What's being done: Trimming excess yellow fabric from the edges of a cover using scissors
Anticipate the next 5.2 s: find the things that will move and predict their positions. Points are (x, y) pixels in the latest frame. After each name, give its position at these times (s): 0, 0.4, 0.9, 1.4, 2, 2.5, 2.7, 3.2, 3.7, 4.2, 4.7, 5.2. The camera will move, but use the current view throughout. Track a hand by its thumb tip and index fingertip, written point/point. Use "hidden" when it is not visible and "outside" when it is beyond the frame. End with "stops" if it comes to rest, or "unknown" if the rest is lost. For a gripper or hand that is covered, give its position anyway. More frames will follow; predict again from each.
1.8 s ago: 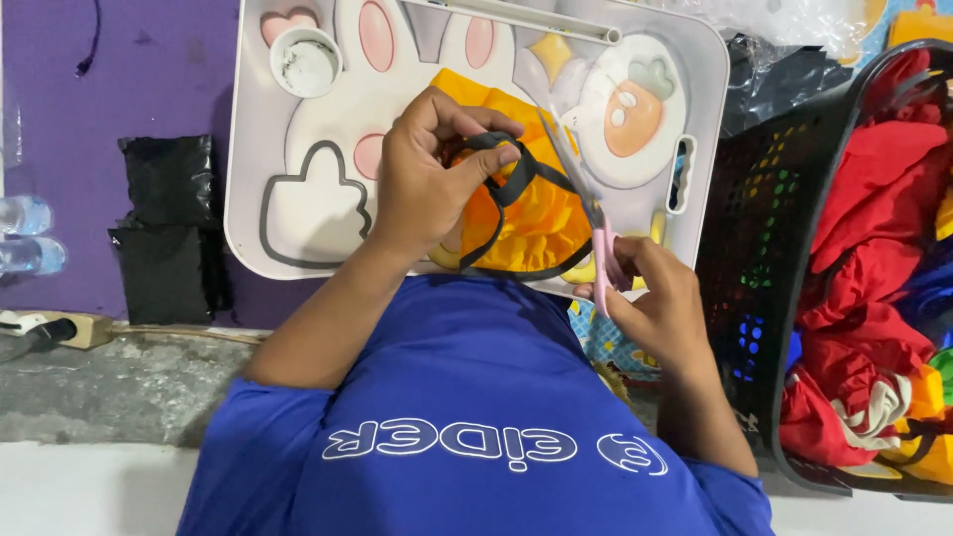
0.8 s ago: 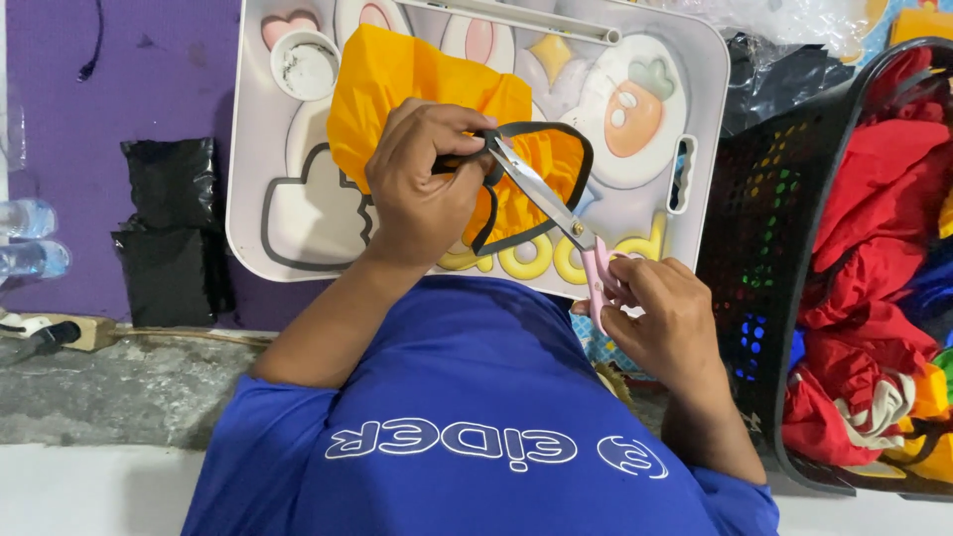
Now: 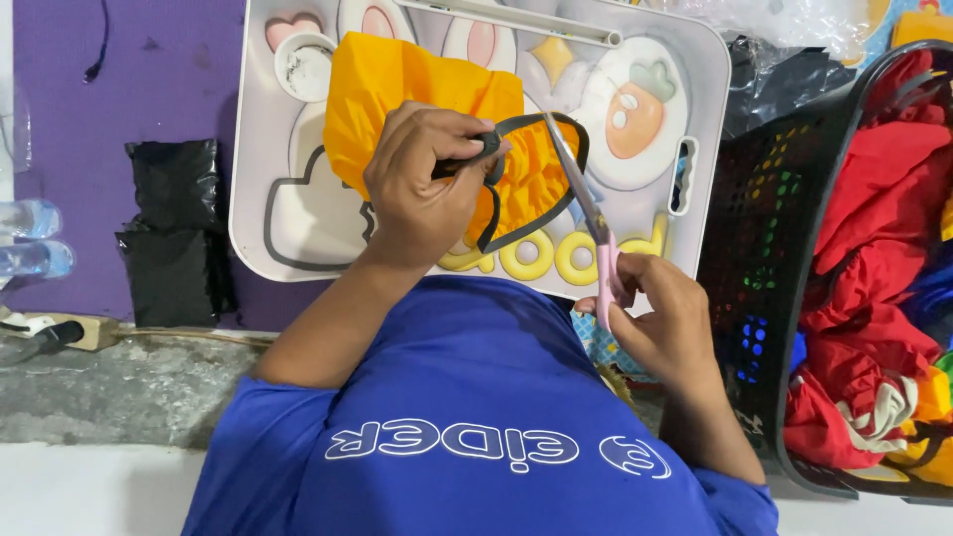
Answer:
yellow fabric cover with black trim: (465, 127) (473, 124) (525, 202) (527, 211) (528, 211) (530, 209) (529, 207) (520, 203) (520, 206) (527, 208) (531, 198) (524, 195)
pink-handled scissors: (596, 220) (594, 220) (605, 220) (590, 242) (580, 235) (589, 234) (608, 220) (593, 230) (585, 231) (587, 228) (619, 213) (586, 231)
left hand: (494, 125)/(476, 162) (508, 138)/(482, 161) (518, 167)/(493, 150) (527, 191)/(513, 168) (518, 184)/(510, 163) (524, 185)/(513, 166) (519, 178)/(508, 157) (511, 162)/(501, 146) (512, 170)/(505, 154) (515, 174)/(506, 159) (516, 163)/(504, 149) (516, 153)/(500, 131)
right hand: (599, 297)/(608, 276) (604, 285)/(613, 270) (600, 296)/(622, 266) (603, 308)/(613, 277) (587, 308)/(607, 271) (589, 299)/(602, 272) (593, 304)/(615, 272) (586, 293)/(618, 281) (596, 293)/(622, 272) (593, 299)/(625, 267) (605, 295)/(628, 259) (576, 302)/(609, 274)

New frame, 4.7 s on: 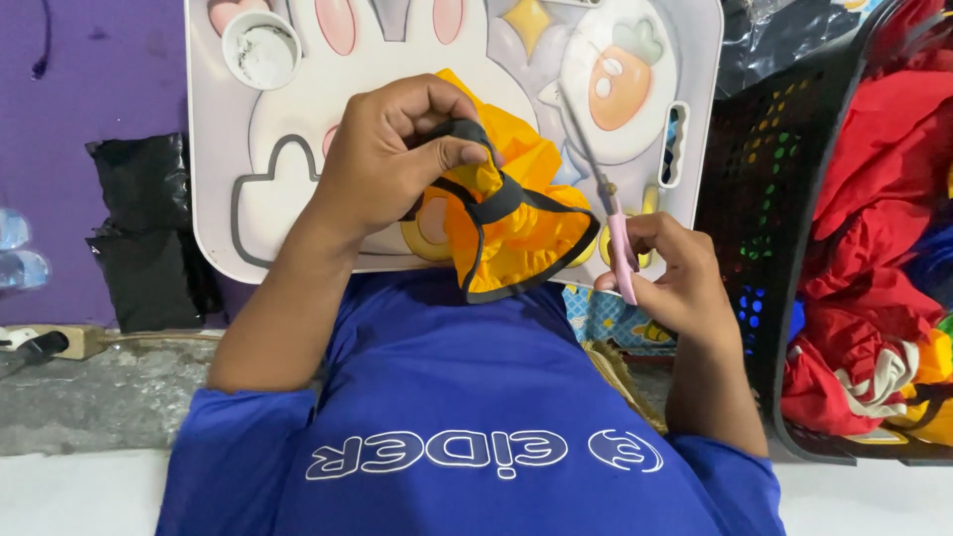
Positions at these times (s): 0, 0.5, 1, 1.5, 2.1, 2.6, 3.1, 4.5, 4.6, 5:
yellow fabric cover with black trim: (506, 186) (499, 183) (500, 185) (495, 187) (499, 186) (502, 184) (495, 178) (496, 128) (495, 127) (466, 127)
pink-handled scissors: (606, 194) (572, 214) (582, 205) (586, 199) (589, 200) (654, 147) (629, 162) (593, 115) stops
left hand: (487, 149)/(473, 134) (488, 137)/(467, 114) (482, 147)/(479, 129) (479, 150)/(477, 136) (481, 151)/(481, 139) (481, 129)/(473, 113) (454, 113)/(458, 103) (410, 98)/(417, 116) (360, 105)/(375, 121) (299, 127)/(280, 94)
right hand: (594, 282)/(617, 243) (564, 290)/(598, 259) (585, 272)/(629, 244) (629, 237)/(641, 244) (612, 248)/(641, 242) (650, 219)/(677, 211) (640, 216)/(661, 231) (615, 155)/(620, 164) (634, 162)/(638, 173) (664, 183)/(654, 171)

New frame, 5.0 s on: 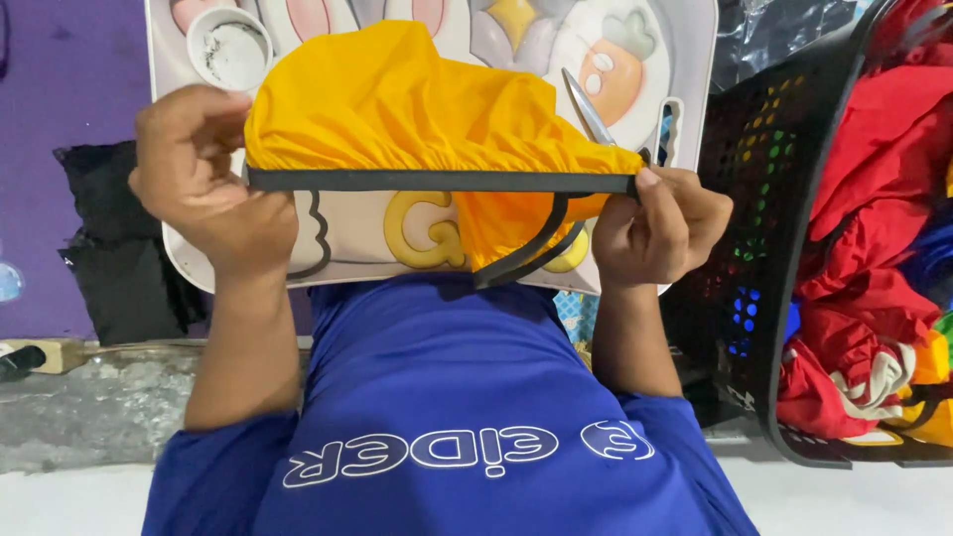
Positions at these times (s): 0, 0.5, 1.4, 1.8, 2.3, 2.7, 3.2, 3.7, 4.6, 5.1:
yellow fabric cover with black trim: (447, 131) (419, 148) (491, 186) (483, 194) (495, 198) (484, 180) (474, 184) (475, 187) (483, 179) (484, 183)
left hand: (265, 133)/(240, 99) (253, 132)/(184, 97) (502, 158)/(521, 136) (509, 165)/(512, 167) (481, 162)/(495, 171) (485, 154)/(474, 90) (523, 191)/(514, 182) (503, 178)/(509, 184) (515, 180)/(513, 176) (511, 191)/(514, 184)
right hand: (660, 185)/(649, 176) (625, 156)/(630, 161) (573, 178)/(561, 150) (562, 189)/(575, 173) (560, 187)/(570, 175) (569, 191)/(580, 175) (552, 185)/(562, 174) (550, 176)/(555, 164) (549, 172)/(543, 170) (585, 174)/(581, 180)

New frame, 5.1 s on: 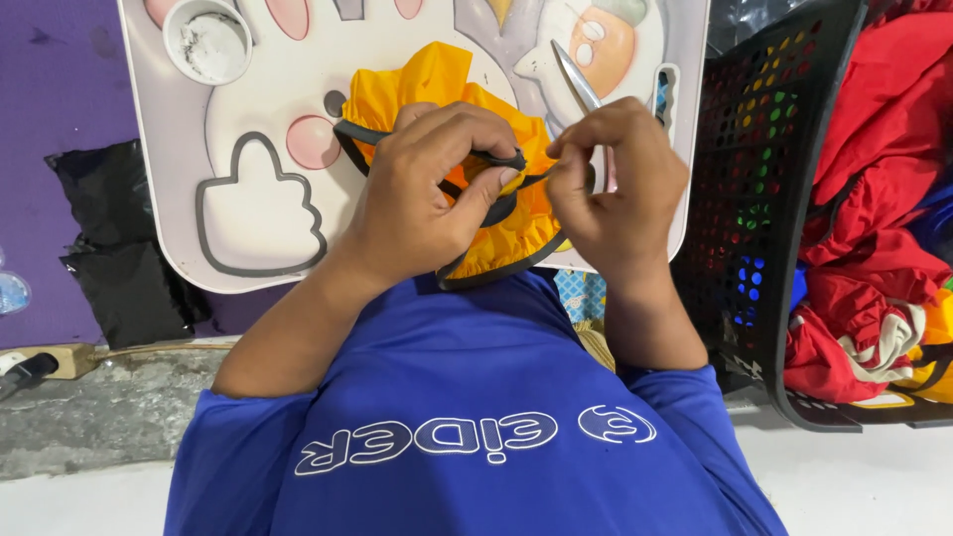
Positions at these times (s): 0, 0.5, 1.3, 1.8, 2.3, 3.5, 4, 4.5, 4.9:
yellow fabric cover with black trim: (474, 164) (479, 161) (471, 162) (473, 162) (479, 169) (490, 166) (505, 174) (505, 173) (503, 182)
pink-handled scissors: (582, 89) (582, 89) (582, 89) (582, 89) (582, 89) (582, 89) (610, 124) (617, 122) (623, 151)
left hand: (502, 171)/(505, 163) (503, 166)/(505, 156) (504, 162)/(495, 169) (517, 150)/(514, 160) (495, 123)/(511, 146) (526, 141)/(524, 128) (483, 107)/(488, 113) (479, 107)/(486, 110) (485, 126)/(496, 130)
right hand: (577, 148)/(573, 155) (613, 149)/(594, 164) (515, 175)/(535, 160) (533, 160)/(562, 156) (537, 157)/(554, 136) (525, 164)/(524, 141) (616, 196)/(643, 185) (625, 193)/(640, 178) (592, 261)/(618, 205)

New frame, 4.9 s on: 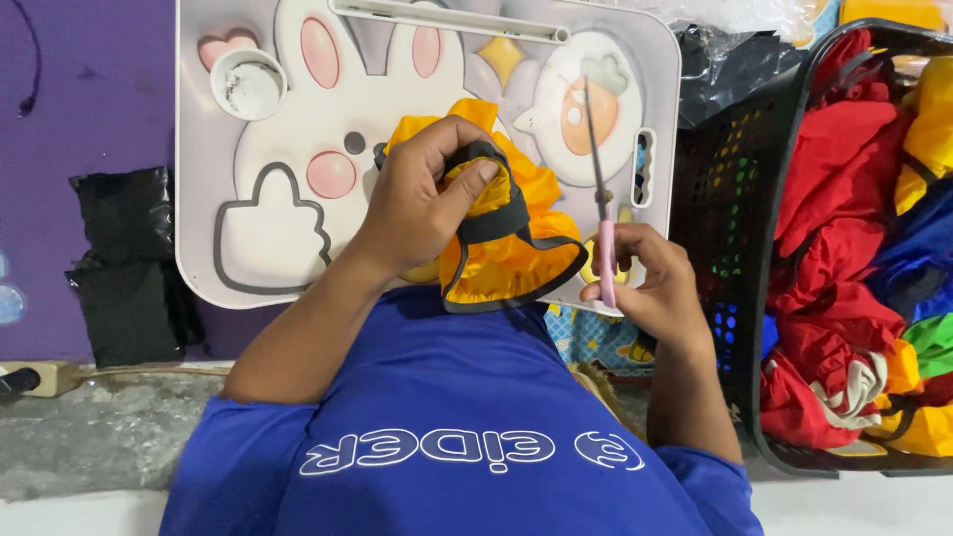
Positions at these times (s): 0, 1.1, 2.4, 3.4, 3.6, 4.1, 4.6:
pink-handled scissors: (602, 195) (552, 226) (559, 229) (545, 229) (544, 230) (540, 234) (576, 219)
left hand: (483, 163)/(492, 167) (492, 182)/(504, 177) (479, 194)/(491, 192) (484, 163)/(491, 161) (483, 161)/(490, 160) (483, 162)/(487, 165) (480, 169)/(487, 171)
right hand: (574, 291)/(598, 242) (558, 293)/(568, 259) (575, 294)/(585, 257) (541, 305)/(565, 261) (540, 304)/(564, 262) (538, 313)/(557, 270) (557, 306)/(576, 266)

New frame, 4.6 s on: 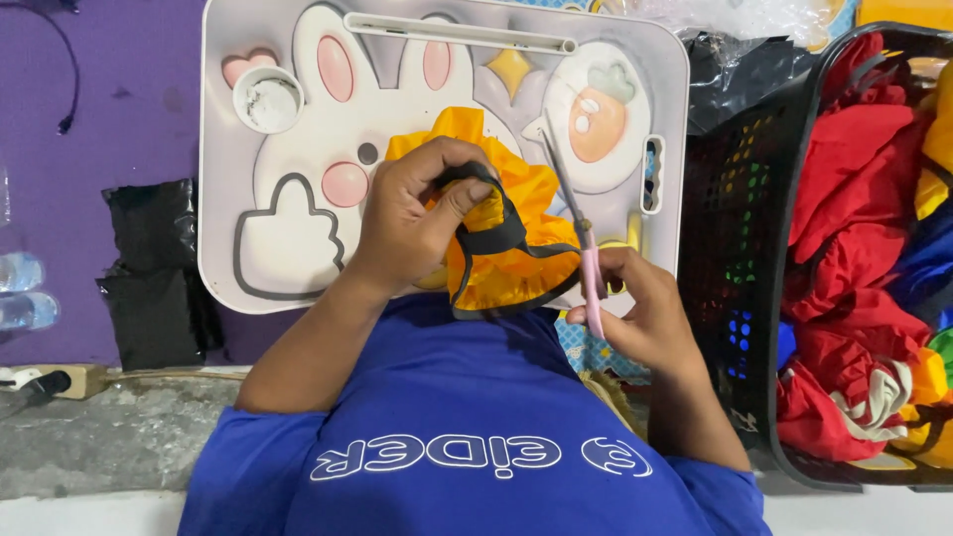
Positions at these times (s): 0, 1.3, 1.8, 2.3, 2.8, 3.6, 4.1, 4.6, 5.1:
yellow fabric cover with black trim: (496, 217) (479, 216) (496, 221) (489, 211) (473, 208) (449, 200) (436, 204) (441, 201) (451, 203)
pink-handled scissors: (582, 226) (574, 236) (620, 189) (630, 168) (611, 170) (554, 161) stops
left hand: (484, 178)/(492, 180) (492, 209)/(505, 197) (495, 187)/(502, 175) (463, 169)/(467, 144) (436, 154)/(448, 144) (480, 197)/(479, 176) (473, 207)/(477, 180) (472, 207)/(479, 180) (475, 197)/(482, 158)
right hand: (564, 312)/(582, 272) (603, 289)/(609, 267) (619, 259)/(642, 228) (627, 236)/(647, 229) (626, 237)/(647, 225) (501, 199)/(509, 177) (513, 205)/(518, 190) (517, 198)/(522, 188) (524, 205)/(518, 210)

